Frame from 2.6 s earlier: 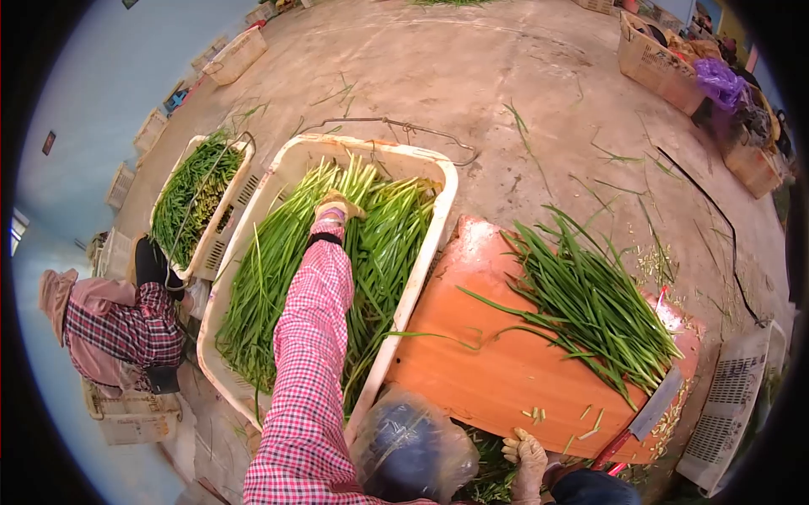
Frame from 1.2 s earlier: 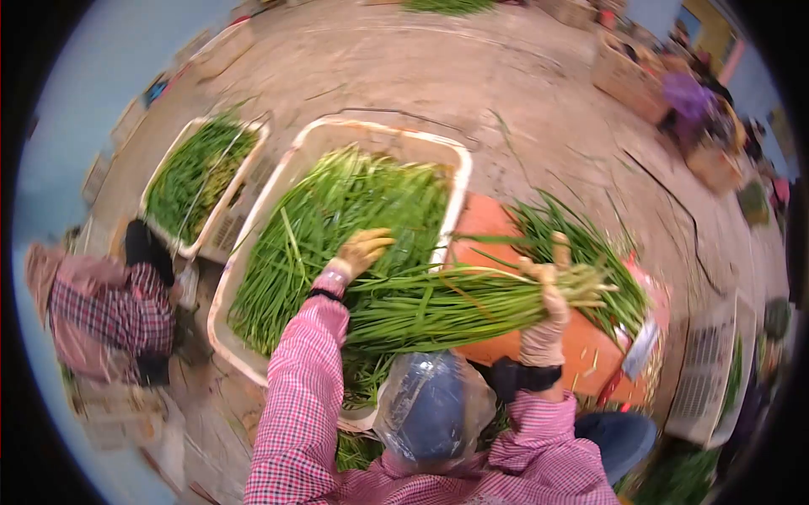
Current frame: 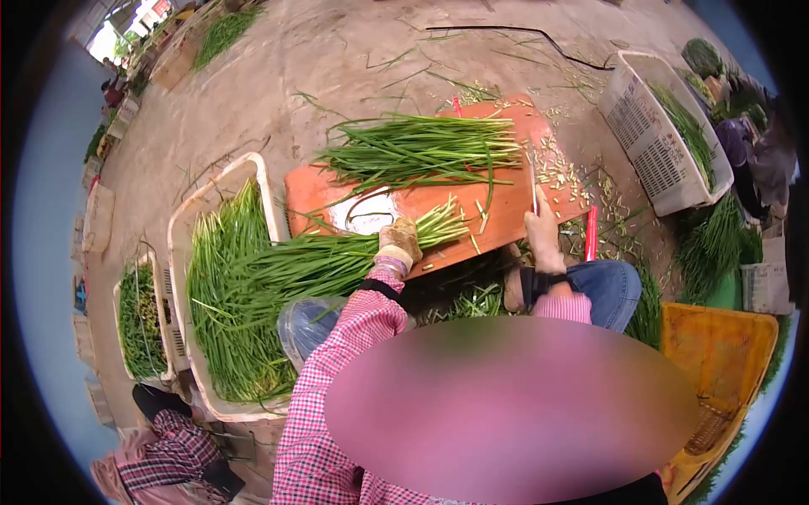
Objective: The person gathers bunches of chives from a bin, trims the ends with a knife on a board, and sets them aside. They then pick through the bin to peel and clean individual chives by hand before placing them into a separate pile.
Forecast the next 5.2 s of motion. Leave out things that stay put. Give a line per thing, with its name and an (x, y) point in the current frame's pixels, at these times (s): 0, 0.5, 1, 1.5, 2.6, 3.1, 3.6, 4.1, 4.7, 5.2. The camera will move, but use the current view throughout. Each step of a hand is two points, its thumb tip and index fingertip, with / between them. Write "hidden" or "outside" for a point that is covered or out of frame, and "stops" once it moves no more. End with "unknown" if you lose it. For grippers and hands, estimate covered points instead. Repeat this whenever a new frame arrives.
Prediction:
cleaver with red handle: (532, 187) (445, 233) (443, 221) (465, 207) (440, 228) (440, 233) (441, 238) (449, 225) (523, 186) (550, 164)
bunch of chives: (344, 258) (334, 268) (337, 265) (336, 265) (322, 272) (201, 301) outside (350, 446) (341, 445) (336, 436)
left hand: (413, 246)/(408, 229) (412, 247)/(411, 238) (424, 268)/(405, 222) (415, 250)/(406, 233) (412, 264)/(411, 259) (189, 292)/(157, 272) (198, 491)/(170, 491) (385, 401)/(375, 389) (388, 426)/(356, 409) (195, 332)/(178, 312)
right hand: (527, 207)/(538, 184) (467, 269)/(471, 265) (463, 254)/(466, 250) (478, 243)/(477, 240) (466, 253)/(472, 253) (481, 269)/(486, 263) (467, 269)/(474, 264) (470, 262)/(476, 258) (528, 189)/(528, 177) (536, 199)/(543, 179)

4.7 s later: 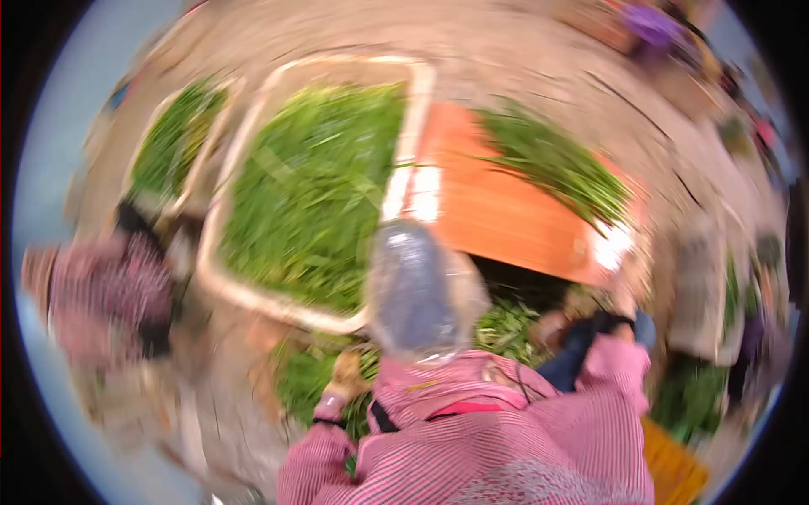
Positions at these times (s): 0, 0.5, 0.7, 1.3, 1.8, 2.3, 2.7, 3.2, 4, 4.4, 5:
cleaver with red handle: (616, 247) (637, 246) (637, 248) (638, 241) (637, 233) (633, 240) stops
bunch of chives: hidden hidden hidden (256, 179) (264, 165) (274, 147) (265, 133) (283, 132) (420, 155) (460, 189) (469, 194)
left hand: (380, 382)/(358, 348) (283, 173)/(270, 143) (317, 110)/(280, 98) (316, 119)/(289, 109) (318, 115)/(298, 110) (284, 115)/(268, 96) (274, 118)/(269, 101) (319, 160)/(269, 109) (506, 219)/(525, 140) (513, 263)/(524, 213) (518, 264)/(534, 208)
right hand: (628, 252)/(630, 244) (621, 264)/(632, 253) (612, 265)/(628, 248) (601, 238)/(607, 223) (599, 215)/(601, 204) (553, 145)/(547, 119) (299, 90)/(313, 63) (289, 148)/(295, 103) (544, 173)/(535, 148) (552, 227)/(548, 225) (621, 267)/(631, 259)

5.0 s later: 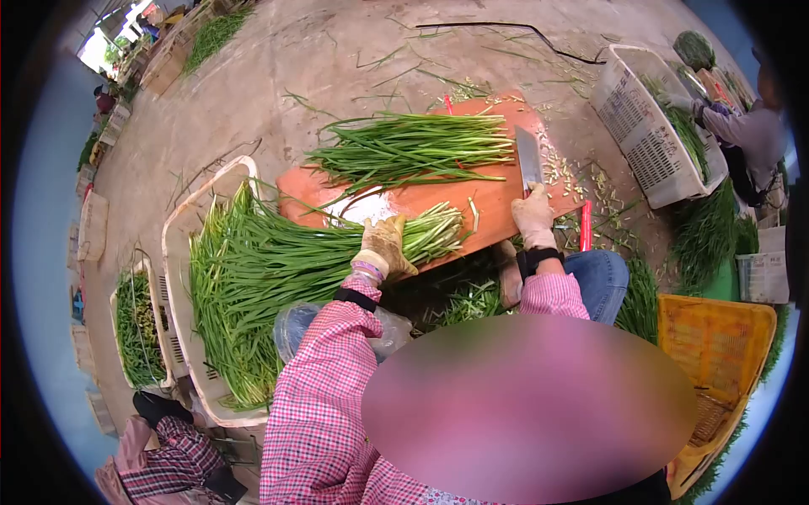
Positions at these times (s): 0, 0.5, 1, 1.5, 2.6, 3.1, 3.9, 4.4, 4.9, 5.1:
cleaver with red handle: (528, 164) (440, 213) (452, 220) (441, 235) (528, 163) (524, 173) stops
bunch of chives: (331, 250) (318, 257) (318, 267) (322, 270) (322, 266) (322, 227) (157, 460) outside (339, 459) (335, 456)
left hand: (415, 275)/(400, 215) (418, 278)/(400, 212) (413, 255)/(403, 242) (410, 254)/(405, 245) (399, 259)/(402, 245) (353, 240)/(343, 194) (143, 492)/(131, 490) outside/(255, 492) (367, 416)/(348, 427) (365, 407)/(345, 419)
right hand: (527, 201)/(534, 185) (445, 257)/(455, 232) (475, 264)/(474, 254) (461, 264)/(470, 268) (534, 193)/(544, 175) (420, 209)/(411, 199) (448, 280)/(441, 269) (429, 293)/(428, 284) (438, 301)/(440, 291) (423, 281)/(417, 268)

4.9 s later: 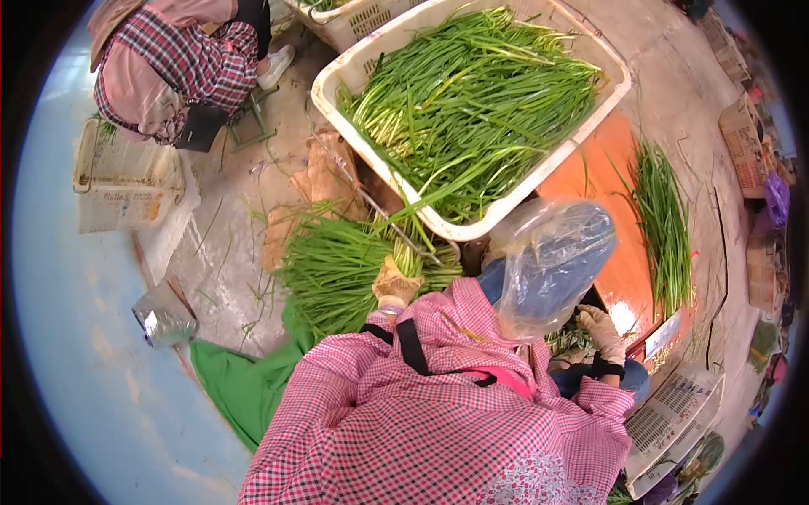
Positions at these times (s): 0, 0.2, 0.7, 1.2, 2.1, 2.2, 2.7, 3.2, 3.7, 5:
bunch of chives: (348, 265) (351, 261) (348, 261) (364, 271) stops
a few loose chive stalks: hidden hidden (409, 186) (389, 244) (403, 254) (402, 258) (660, 196) (479, 252) (462, 277) (477, 355)
left hand: (422, 277)/(391, 258) (434, 273)/(401, 252) (418, 292)/(391, 255) (356, 237)/(391, 237) (381, 297)/(401, 280) (384, 295)/(406, 281) (220, 218)/(236, 201) (300, 268)/(312, 270) (322, 269)/(321, 258) (488, 351)/(466, 359)
right hand: (581, 314)/(580, 308) (598, 296)/(604, 286) (430, 178)/(426, 156) (399, 260)/(395, 260) (446, 220)/(417, 213) (438, 239)/(419, 231) (686, 237)/(680, 209) (600, 236)/(583, 218) (510, 234)/(487, 235) (492, 353)/(504, 351)

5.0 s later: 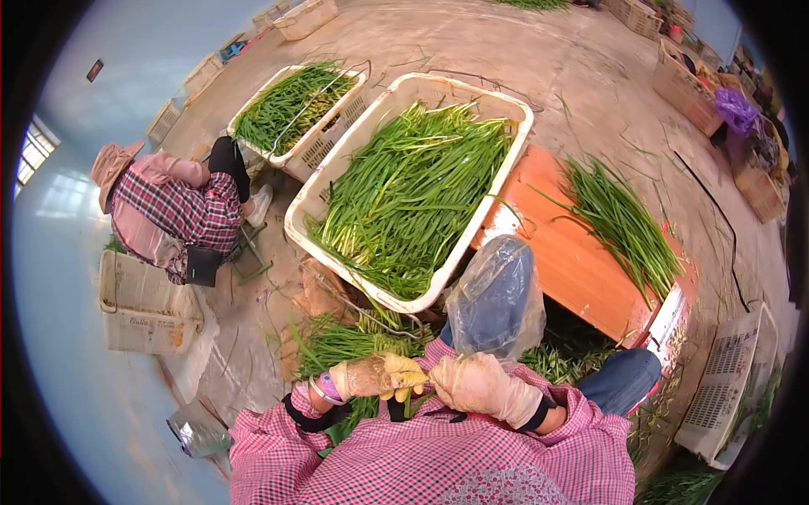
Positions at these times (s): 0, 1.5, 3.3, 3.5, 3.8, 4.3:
small handful of chives: hidden hidden (393, 146) (360, 113) (380, 80) hidden
left hand: (425, 378)/(419, 391) (417, 239)/(424, 219) (426, 130)/(424, 126) (372, 87)/(373, 89) (416, 75)/(418, 71) (501, 154)/(478, 117)
right hand: (437, 382)/(448, 379) (547, 333)/(544, 313) (553, 329)/(552, 324) stops

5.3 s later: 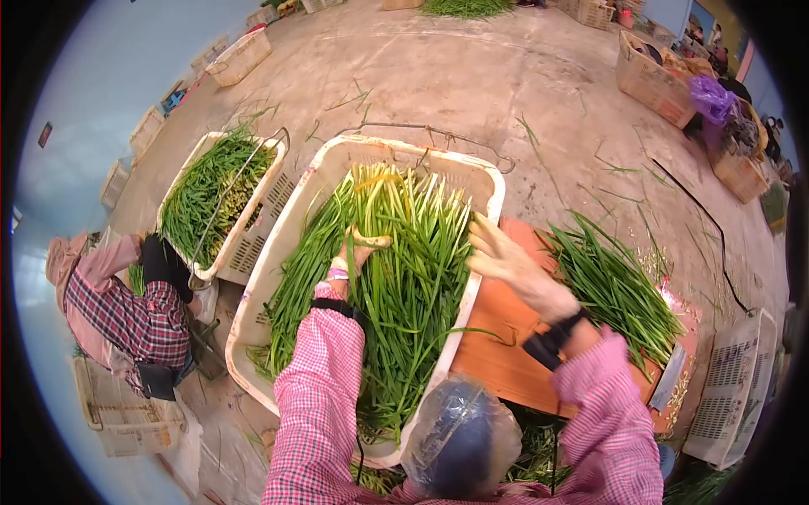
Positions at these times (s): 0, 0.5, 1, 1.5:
bunch of chives: (394, 271) (425, 275) (420, 301) (433, 307)
left hand: (360, 220)/(377, 231) (434, 274)/(415, 223) (415, 271)/(412, 248) (422, 269)/(432, 263)
right hand: (472, 262)/(481, 220) (423, 226)/(426, 212) (432, 258)/(434, 228) (429, 290)/(443, 257)

